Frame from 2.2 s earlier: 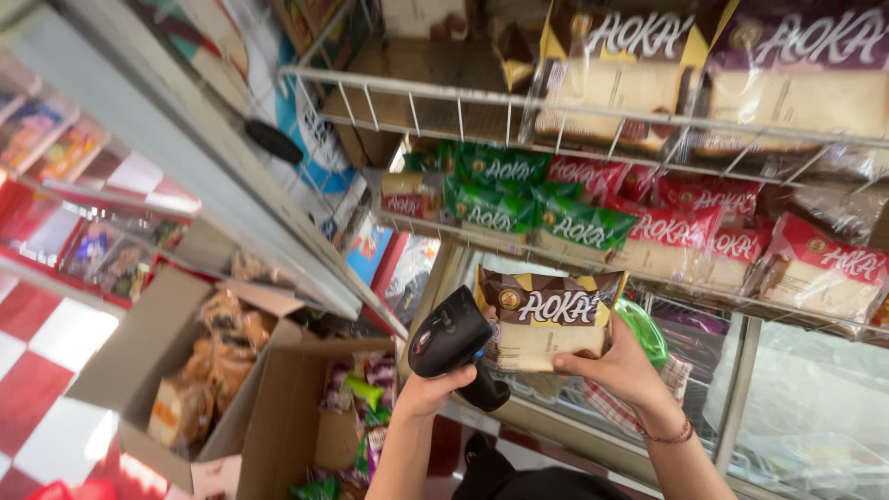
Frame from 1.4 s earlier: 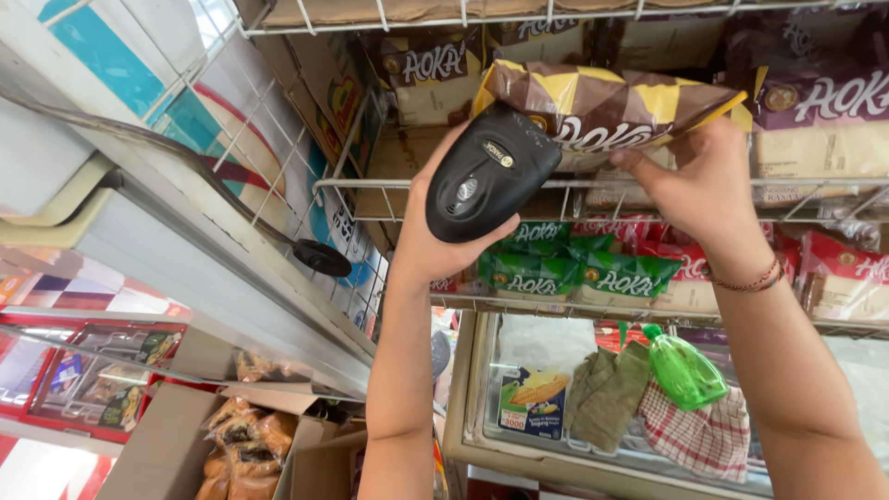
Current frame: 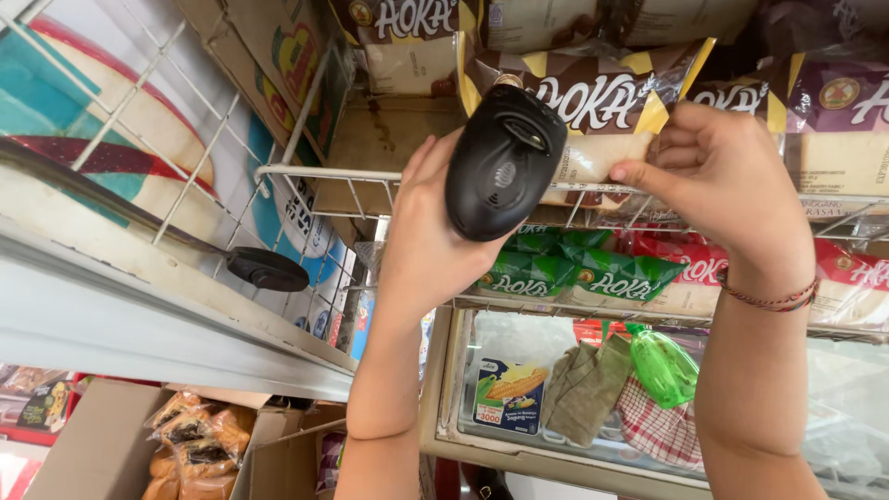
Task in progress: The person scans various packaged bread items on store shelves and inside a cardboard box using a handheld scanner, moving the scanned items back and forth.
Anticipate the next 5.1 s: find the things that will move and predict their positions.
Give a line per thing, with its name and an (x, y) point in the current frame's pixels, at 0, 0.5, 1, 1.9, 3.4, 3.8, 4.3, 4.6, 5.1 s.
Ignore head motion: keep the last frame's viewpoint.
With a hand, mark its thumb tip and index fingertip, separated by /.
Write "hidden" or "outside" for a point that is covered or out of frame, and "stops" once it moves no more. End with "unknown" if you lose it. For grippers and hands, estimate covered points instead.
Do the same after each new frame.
black handheld barcode scanner: (504, 164) (510, 167) (505, 169) outside outside outside outside outside outside
brown and yellow Aoka bread pack: (590, 122) (586, 116) (559, 108) hidden hidden hidden hidden hidden hidden
green Aoka bread pack: hidden hidden hidden outside outside (342, 490) outside outside outside
left hand: (517, 209)/(500, 153) (519, 214)/(510, 159) (495, 228)/(489, 165) outside outside outside outside outside outside
right hand: (619, 171)/(667, 168) (633, 147)/(645, 130) (609, 147)/(642, 84) unknown

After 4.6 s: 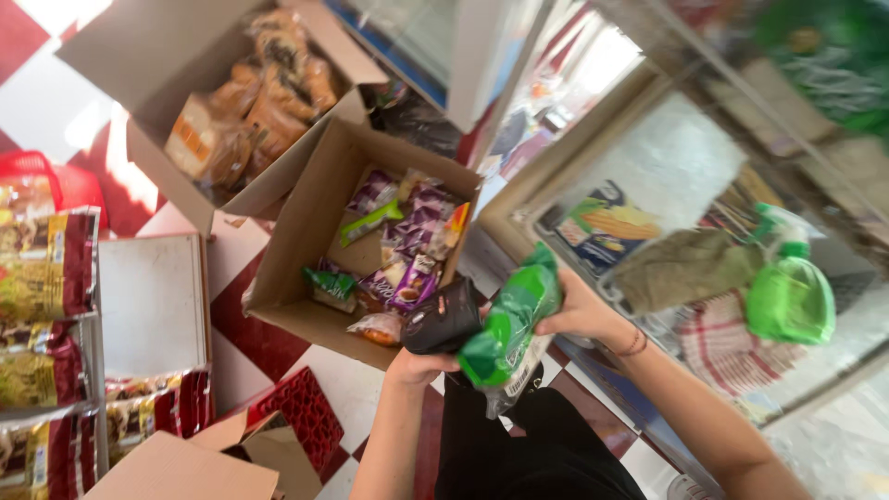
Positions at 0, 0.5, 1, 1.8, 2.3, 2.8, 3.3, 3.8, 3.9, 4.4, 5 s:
black handheld barcode scanner: (443, 319) (665, 367) (787, 468) outside (750, 432) (770, 402) (865, 240) (878, 240) (875, 235) (863, 237) (850, 240)
green Aoka bread pack: (514, 331) (758, 376) outside outside (879, 426) (861, 377) outside outside outside outside outside
left hand: (458, 371)/(470, 312) (663, 423)/(683, 350) outside/(782, 476) outside outside/(782, 419) (764, 449)/(784, 345) (827, 279)/(879, 189) (852, 265)/outside (849, 259)/outside (830, 252)/(872, 229) (816, 255)/(854, 234)
right hand: (533, 336)/(515, 287) (765, 396)/(782, 340) outside outside/(884, 433) (869, 499)/outside (838, 397)/(860, 366) outside outside outside outside outside

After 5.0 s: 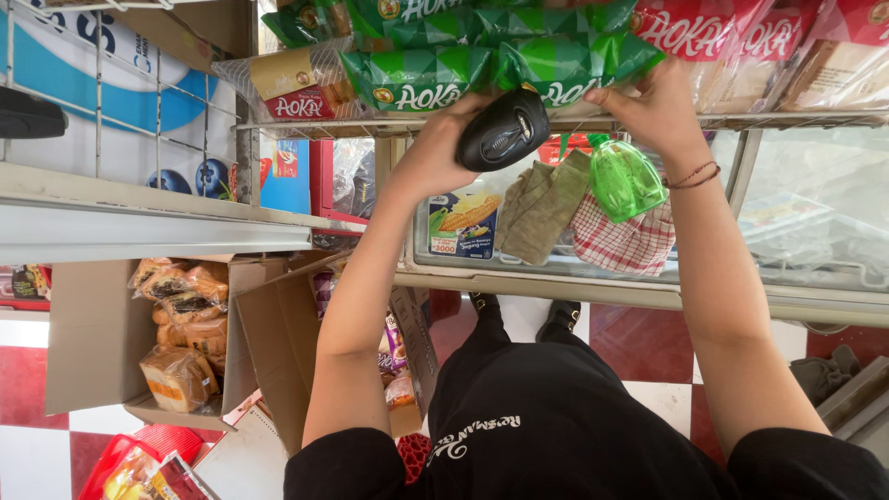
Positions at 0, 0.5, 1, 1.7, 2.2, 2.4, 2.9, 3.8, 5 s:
black handheld barcode scanner: (501, 131) (502, 118) (493, 109) (484, 126) (412, 359) (401, 384) (328, 413) (368, 377) (240, 458)
green Aoka bread pack: (576, 79) (592, 75) (582, 80) (582, 76) (529, 57) stops
purple Aoka bread pack: hidden hidden hidden hidden hidden (362, 356) (362, 356) (388, 350) (286, 377)
left hand: (492, 159)/(501, 124) (509, 153)/(513, 107) (493, 146)/(489, 89) (491, 163)/(477, 113) (432, 359)/(423, 356) (422, 382)/(411, 382) (342, 407)/(338, 408) (374, 370)/(380, 369) (271, 471)/(249, 432)
right hand: (588, 94)/(598, 69) (601, 94)/(624, 44) (590, 89)/(603, 72) (611, 63)/(617, 48) (523, 244)/(521, 227) (450, 315)/(438, 303) (353, 362)/(342, 358) (376, 348)/(376, 345) (279, 374)/(260, 348)

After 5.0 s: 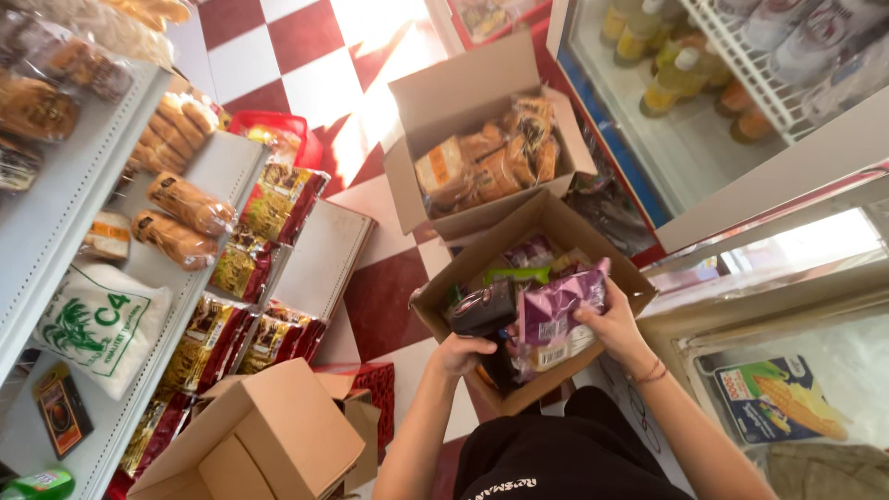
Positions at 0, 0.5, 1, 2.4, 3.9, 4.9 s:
black handheld barcode scanner: (482, 312) (542, 338) (504, 301) outside outside hidden
purple Aoka bread pack: (560, 319) (609, 335) (588, 310) outside outside hidden
left hand: (491, 353)/(507, 310) (552, 382)/(549, 309) (527, 346)/(528, 300) outside outside unknown
right hand: (569, 317)/(572, 280) (646, 315)/(635, 296) (661, 301)/(635, 268) outside outside unknown

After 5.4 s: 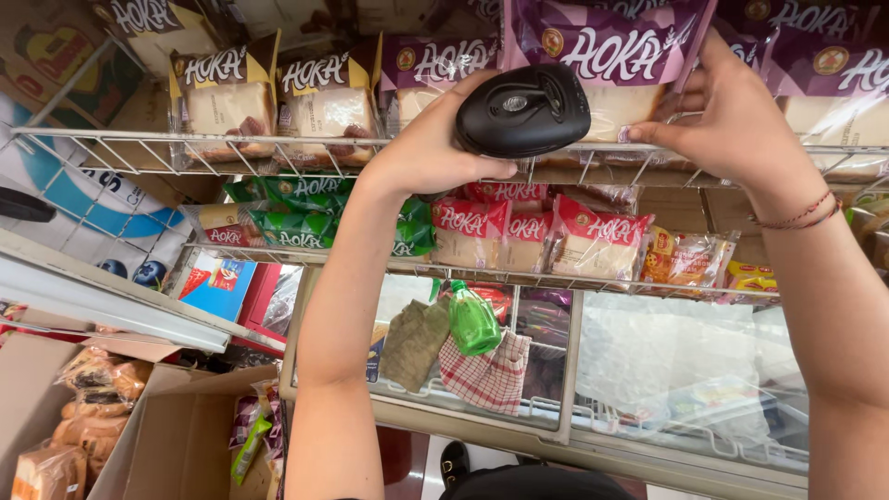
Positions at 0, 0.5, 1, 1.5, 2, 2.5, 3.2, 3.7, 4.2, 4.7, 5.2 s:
black handheld barcode scanner: (522, 111) (517, 114) (511, 116) (511, 133) (503, 127) (429, 182) outside (239, 457) (255, 460) (254, 463) (219, 469)
purple Aoka bread pack: (608, 69) (591, 70) (597, 74) (585, 83) (577, 93) (588, 104) hidden hidden hidden hidden hidden
green Aoka bread pack: outside outside outside outside outside outside outside outside outside outside (221, 446)
left hand: (509, 174)/(507, 73) (503, 173)/(511, 106) (493, 175)/(500, 92) (498, 188)/(504, 111) (488, 182)/(489, 138) (456, 233)/(438, 190) (336, 499)/(325, 499) (254, 452)/(252, 457) (264, 451)/(262, 457) (265, 454)/(264, 458) (235, 460)/(228, 458)
right hand: (634, 136)/(667, 30) (644, 117)/(648, 64) (646, 112)/(650, 95) (630, 111)/(654, 73) (628, 132)/(636, 84) (684, 120)/(712, 90) (366, 424)/(360, 417) (277, 444)/(278, 438) (292, 453)/(289, 450) (291, 456)/(298, 457) (249, 435)/(243, 438)

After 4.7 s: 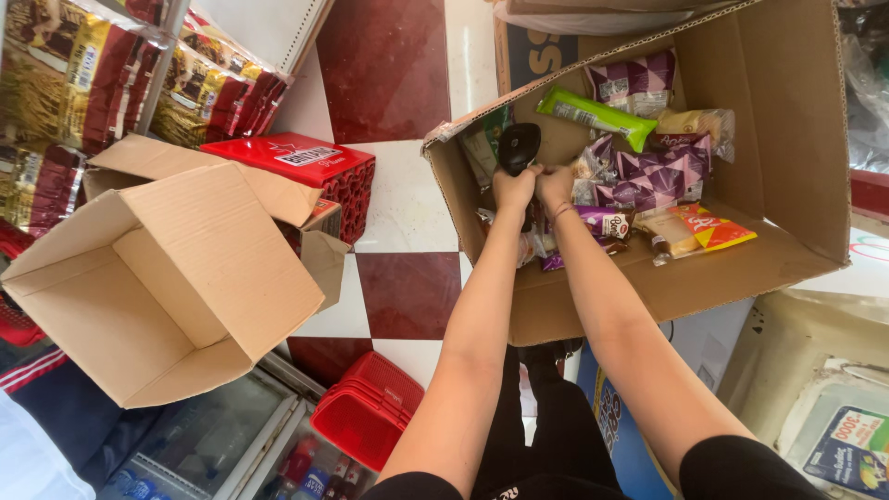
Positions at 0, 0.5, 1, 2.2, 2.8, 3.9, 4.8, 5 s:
black handheld barcode scanner: (518, 147) (528, 184) outside outside outside outside outside outside
green Aoka bread pack: (486, 143) (571, 182) outside outside outside outside outside outside
left hand: (540, 164)/(530, 156) (555, 215)/(546, 184) outside/(662, 485) outside outside outside outside outside
right hand: (533, 166)/(534, 172) (600, 212)/(588, 194) outside outside outside outside outside outside

